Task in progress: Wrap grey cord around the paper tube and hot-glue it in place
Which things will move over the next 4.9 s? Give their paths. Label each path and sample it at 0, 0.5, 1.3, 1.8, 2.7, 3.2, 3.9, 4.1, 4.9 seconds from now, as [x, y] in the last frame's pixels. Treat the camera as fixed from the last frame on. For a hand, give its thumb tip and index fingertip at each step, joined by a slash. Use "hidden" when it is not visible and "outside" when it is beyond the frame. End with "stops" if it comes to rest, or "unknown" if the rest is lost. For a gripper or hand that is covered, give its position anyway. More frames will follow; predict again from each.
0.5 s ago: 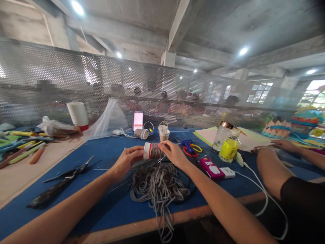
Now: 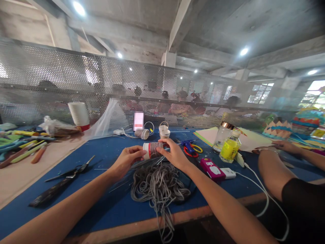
white paper tube with red band and grey wrapping: [153, 150] [149, 144] [148, 145] [147, 144] [145, 144] stops
blue hot glue gun: [188, 145] [188, 145] [188, 144] [189, 139] [177, 142] [164, 144] [161, 147] stops
left hand: [147, 152]/[147, 153] [143, 147]/[143, 148] stops
right hand: [159, 149]/[158, 142] [155, 153]/[158, 155] [189, 147]/[192, 144] [194, 142]/[194, 138] unknown

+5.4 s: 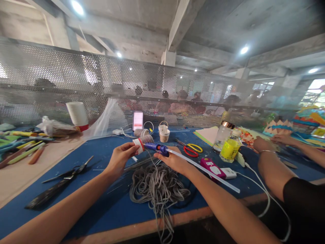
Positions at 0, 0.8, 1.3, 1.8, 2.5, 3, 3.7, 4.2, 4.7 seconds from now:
blue hot glue gun: [159, 148] [159, 150] [159, 150] [159, 151] [160, 150] [166, 139] [193, 131] [188, 138] [185, 143]
right hand: [156, 155]/[159, 156] [155, 156]/[160, 158] [155, 157]/[160, 158] [155, 157]/[160, 158] [155, 155]/[160, 157] [161, 146]/[161, 147] [189, 138]/[190, 132] [188, 145]/[190, 141] [187, 145]/[187, 142]

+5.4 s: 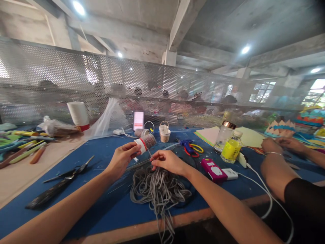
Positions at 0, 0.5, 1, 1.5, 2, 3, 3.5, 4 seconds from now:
white paper tube with red band and grey wrapping: [145, 144] [145, 145] [151, 152] [154, 156] [155, 158] stops
left hand: [141, 146]/[141, 146] [144, 149]/[144, 149] [148, 154]/[149, 154] [151, 157]/[152, 158] [152, 158]/[153, 160] [153, 160]/[154, 161] stops
right hand: [151, 163]/[150, 161] [155, 155]/[155, 156] [155, 152]/[155, 153] [156, 150]/[155, 151] [157, 149]/[157, 150] [158, 148]/[158, 150] stops

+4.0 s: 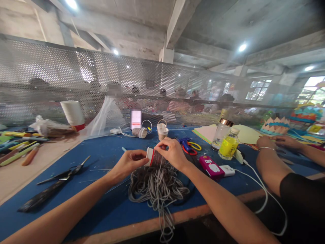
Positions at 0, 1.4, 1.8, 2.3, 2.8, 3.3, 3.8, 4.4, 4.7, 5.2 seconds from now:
white paper tube with red band and grey wrapping: [155, 158] [156, 160] [156, 160] [153, 156] [152, 151] [151, 149] stops
left hand: [151, 160]/[151, 161] [150, 162]/[151, 164] [151, 161]/[152, 163] [148, 156]/[149, 157] [145, 152]/[147, 153] [142, 148]/[145, 150] [144, 152]/[144, 154] stops
right hand: [156, 147]/[157, 150] [156, 151]/[157, 152] [156, 150]/[157, 151] [160, 142]/[158, 144] [158, 145]/[157, 148] [156, 147]/[156, 142] [155, 152]/[155, 141] [163, 143]/[163, 137] [178, 143]/[181, 137] [183, 145]/[189, 141]

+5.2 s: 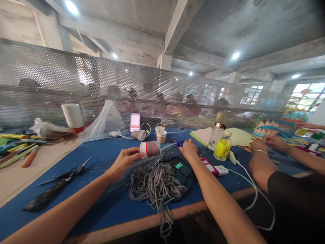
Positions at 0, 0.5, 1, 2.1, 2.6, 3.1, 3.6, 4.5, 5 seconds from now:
white paper tube with red band and grey wrapping: [150, 148] [148, 146] [145, 147] [141, 144] stops
blue hot glue gun: [181, 144] [184, 139] [185, 130] [158, 146] [158, 146] stops
left hand: [145, 154]/[147, 155] [143, 151]/[144, 152] [140, 148]/[141, 149] [137, 145]/[137, 146] [136, 146]/[137, 146] [137, 146]/[137, 146] [136, 146]/[136, 145] [135, 145]/[136, 144] [134, 144]/[135, 144]
right hand: [181, 147]/[186, 143] [188, 142]/[188, 139] [181, 132]/[181, 135] [152, 154]/[157, 156] [152, 155]/[158, 154] [152, 155]/[158, 154] stops

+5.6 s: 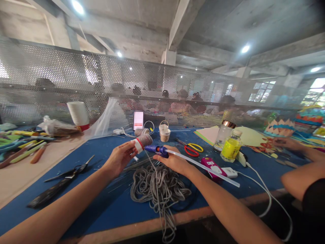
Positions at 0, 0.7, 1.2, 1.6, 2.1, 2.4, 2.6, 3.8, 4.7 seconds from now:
white paper tube with red band and grey wrapping: [142, 142] [142, 142] [143, 142] [144, 143] [143, 143] [142, 143] [141, 142] [145, 143] [148, 146]
blue hot glue gun: [159, 150] [159, 150] [161, 146] [167, 138] [190, 132] [195, 132] [199, 131] [185, 144] [185, 144]
left hand: [135, 143]/[137, 142] [135, 142]/[137, 141] [136, 143]/[138, 143] [137, 144]/[138, 143] [136, 144]/[137, 143] [135, 143]/[135, 143] [134, 143]/[135, 142] [139, 146]/[139, 144] [145, 149]/[147, 147]
right hand: [154, 157]/[161, 157] [154, 157]/[161, 157] [156, 154]/[158, 155] [163, 144]/[163, 144] [186, 134]/[185, 135] unknown

